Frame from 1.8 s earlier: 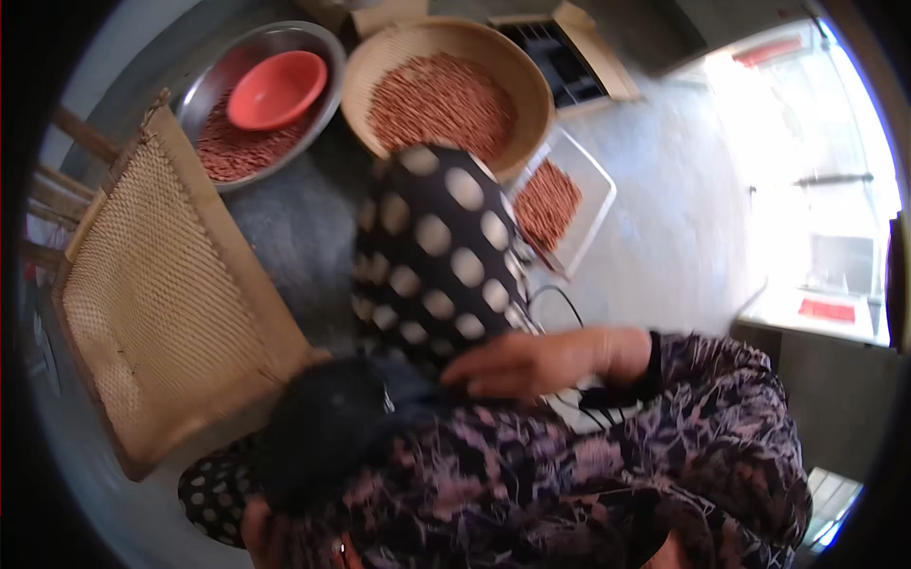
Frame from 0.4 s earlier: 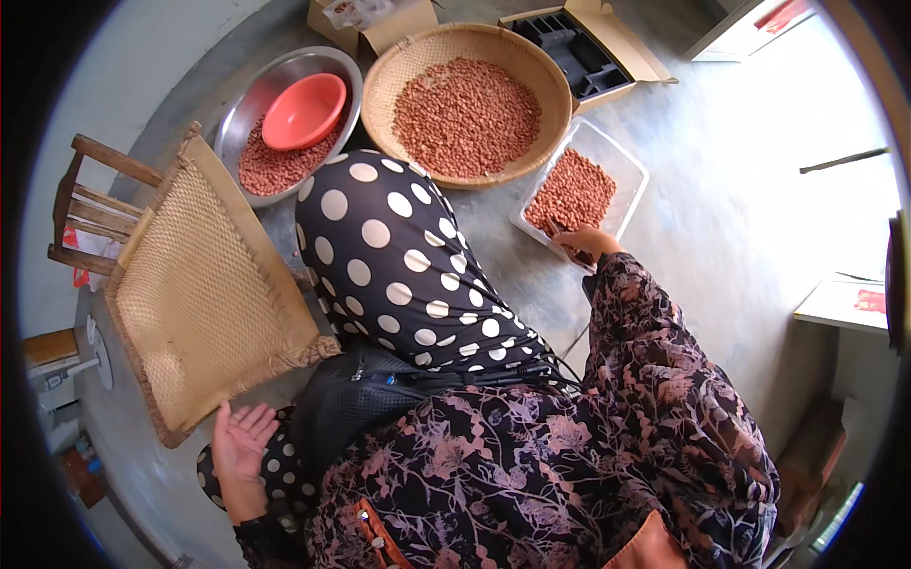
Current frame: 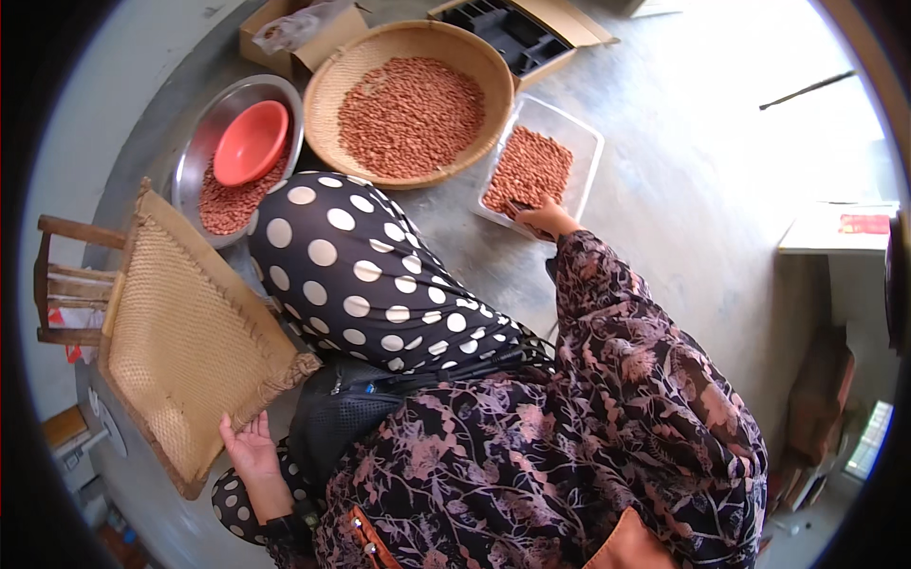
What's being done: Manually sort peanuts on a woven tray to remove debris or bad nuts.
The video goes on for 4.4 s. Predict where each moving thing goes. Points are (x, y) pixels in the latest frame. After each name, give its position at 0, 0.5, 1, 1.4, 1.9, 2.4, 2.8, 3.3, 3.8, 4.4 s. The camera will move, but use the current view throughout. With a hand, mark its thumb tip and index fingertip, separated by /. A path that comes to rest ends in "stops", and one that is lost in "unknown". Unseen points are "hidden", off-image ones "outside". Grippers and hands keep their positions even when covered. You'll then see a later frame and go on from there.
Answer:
smartphone: (528, 216) (525, 208) (530, 187) (529, 176) (529, 172) (530, 178) (535, 182) (520, 196) (556, 217) hidden
square woven winnowing tray: (188, 339) (178, 351) (192, 351) (189, 348) (190, 345) (186, 353) (194, 344) (180, 377) (184, 437) (178, 442)
left hand: (219, 414)/(234, 401) (215, 418)/(227, 402) (224, 423)/(235, 408) (220, 422)/(233, 409) (219, 419)/(233, 404) (220, 427)/(232, 409) (223, 422)/(236, 405) (229, 445)/(247, 428) (247, 453)/(268, 431) (245, 448)/(255, 427)
right hand: (518, 221)/(541, 206) (521, 225)/(542, 185) (531, 214)/(547, 164) (531, 203)/(548, 154) (530, 200)/(549, 150) (530, 201)/(551, 153) (536, 206)/(554, 159) (518, 211)/(533, 172) (560, 227)/(574, 190) (490, 134)/(488, 112)

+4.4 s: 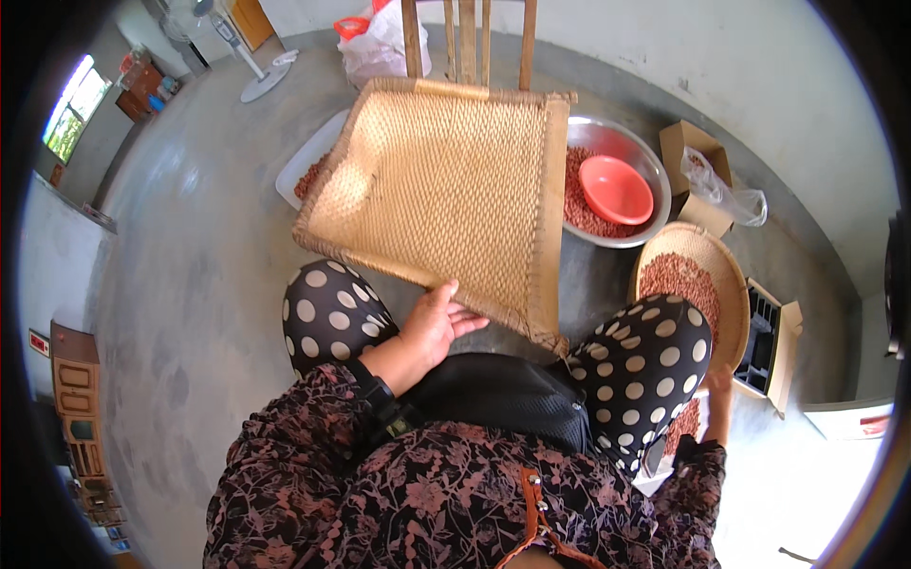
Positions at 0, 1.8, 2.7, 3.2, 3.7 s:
square woven winnowing tray: (448, 202) (474, 197) (482, 187) (457, 187) (457, 169)
left hand: (452, 281)/(467, 286) (348, 224)/(361, 215) (388, 236)/(389, 213) (358, 230)/(352, 216) (293, 186)/(301, 187)
right hand: (709, 374)/(719, 364) (579, 272)/(593, 241) (585, 294)/(594, 278) (564, 276)/(571, 256) (552, 244)/(560, 229)

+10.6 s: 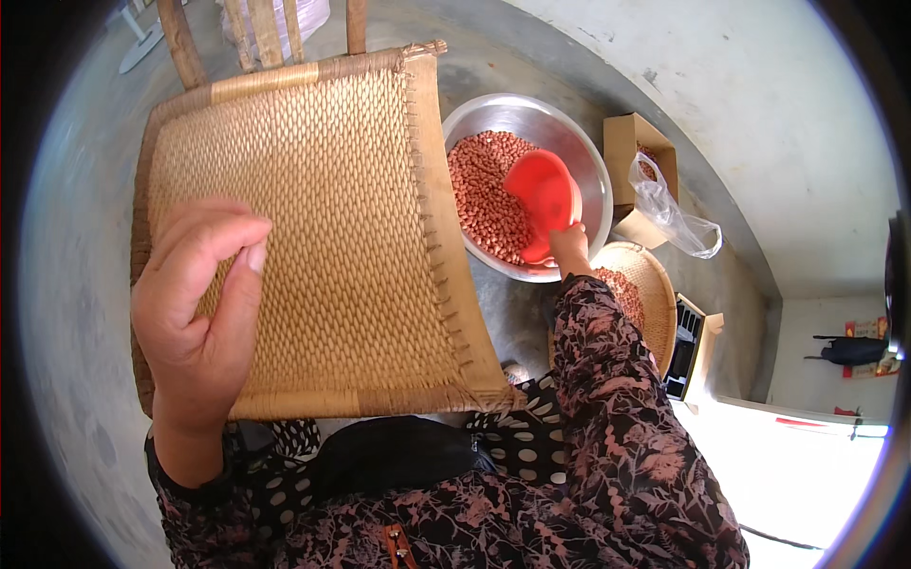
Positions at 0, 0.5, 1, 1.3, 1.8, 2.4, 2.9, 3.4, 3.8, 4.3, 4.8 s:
red plastic bowl: (545, 202) (533, 181) (521, 158) (516, 167) (530, 179) (504, 107) (321, 141) (292, 77) (588, 176) (564, 230) (546, 211)
scoop of red peanuts: hidden hidden hidden (487, 170) (521, 173) (464, 136) (267, 222) (264, 262) (264, 262) (264, 262) (268, 270)
left hand: (247, 249)/(258, 232) (259, 235)/(270, 220) (258, 246)/(265, 235) (275, 248)/(283, 232) (275, 253)/(285, 238) (82, 309)/(84, 269) (85, 303)/(94, 270) (122, 298)/(132, 274) (210, 372)/(219, 348) (227, 423)/(223, 396) (229, 424)/(215, 395)
right hand: (554, 233)/(571, 229) (531, 211)/(545, 214) (514, 187)/(518, 192) (516, 191)/(510, 192) (534, 209)/(529, 210) (537, 178)/(524, 177) (375, 194)/(379, 156) (393, 132)/(405, 63) (595, 217)/(589, 209) (597, 250)/(594, 248) (475, 269)/(468, 271)

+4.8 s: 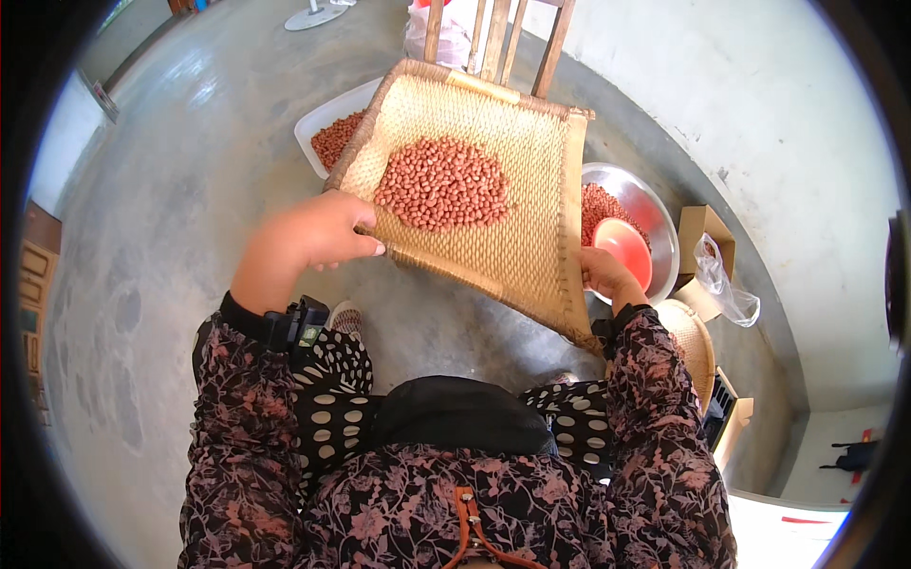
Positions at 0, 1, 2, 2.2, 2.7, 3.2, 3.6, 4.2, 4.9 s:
square woven winnowing tray: (467, 192) (479, 228) (467, 190) (475, 182) (480, 175) stops
scoop of red peanuts: (443, 184) (451, 198) (469, 163) (471, 160) (474, 152) stops
left hand: (376, 251)/(367, 234) (383, 181)/(360, 143) (362, 164)/(361, 134) (372, 177)/(373, 141) (428, 206)/(439, 176) (468, 197)/(460, 160) (448, 205)/(427, 168) (482, 229)/(480, 189) (482, 168)/(477, 142)
right hand: (574, 251)/(566, 256) (525, 337)/(511, 342) (499, 293)/(481, 302) (489, 307)/(480, 321) (514, 374)/(503, 341) (546, 372)/(552, 353) (538, 376)/(547, 355) (536, 378)/(544, 359) (534, 376)/(542, 362)

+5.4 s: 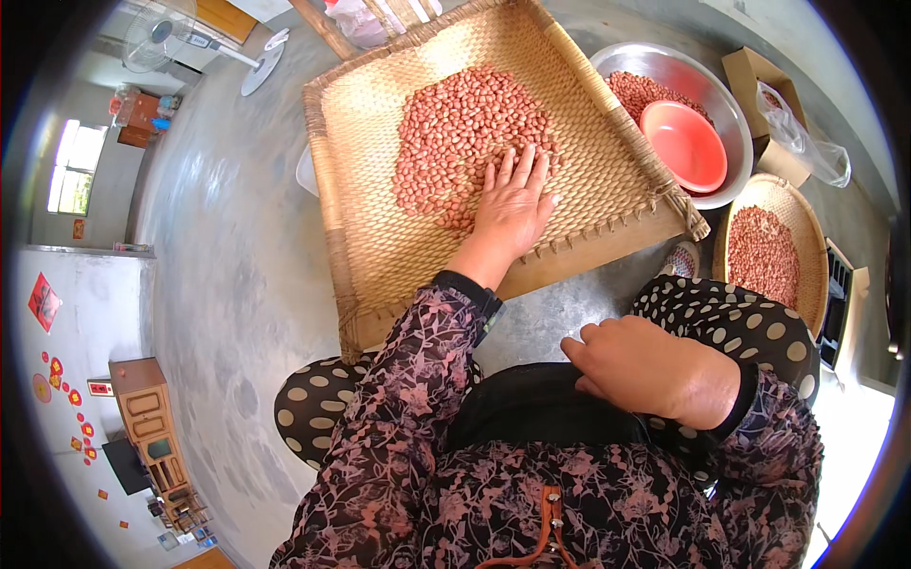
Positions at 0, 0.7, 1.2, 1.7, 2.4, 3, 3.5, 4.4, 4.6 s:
single peanut: hidden hidden hidden hidden (513, 174) (548, 231) (569, 263) (572, 327) (568, 320)
left hand: (551, 195)/(539, 153) (473, 225)/(471, 199) (496, 198)/(481, 160) (482, 189)/(488, 179) (506, 181)/(513, 172) (529, 235)/(556, 218) (552, 265)/(567, 250) (567, 334)/(572, 322) (562, 326)/(568, 317)
right hand: (587, 380)/(593, 359) (585, 389)/(591, 370) (589, 368)/(594, 365) (585, 382)/(588, 361) (595, 371)/(597, 352) (590, 351)/(594, 331) (624, 262)/(607, 265) (581, 331)/(567, 334) (578, 327)/(563, 326)

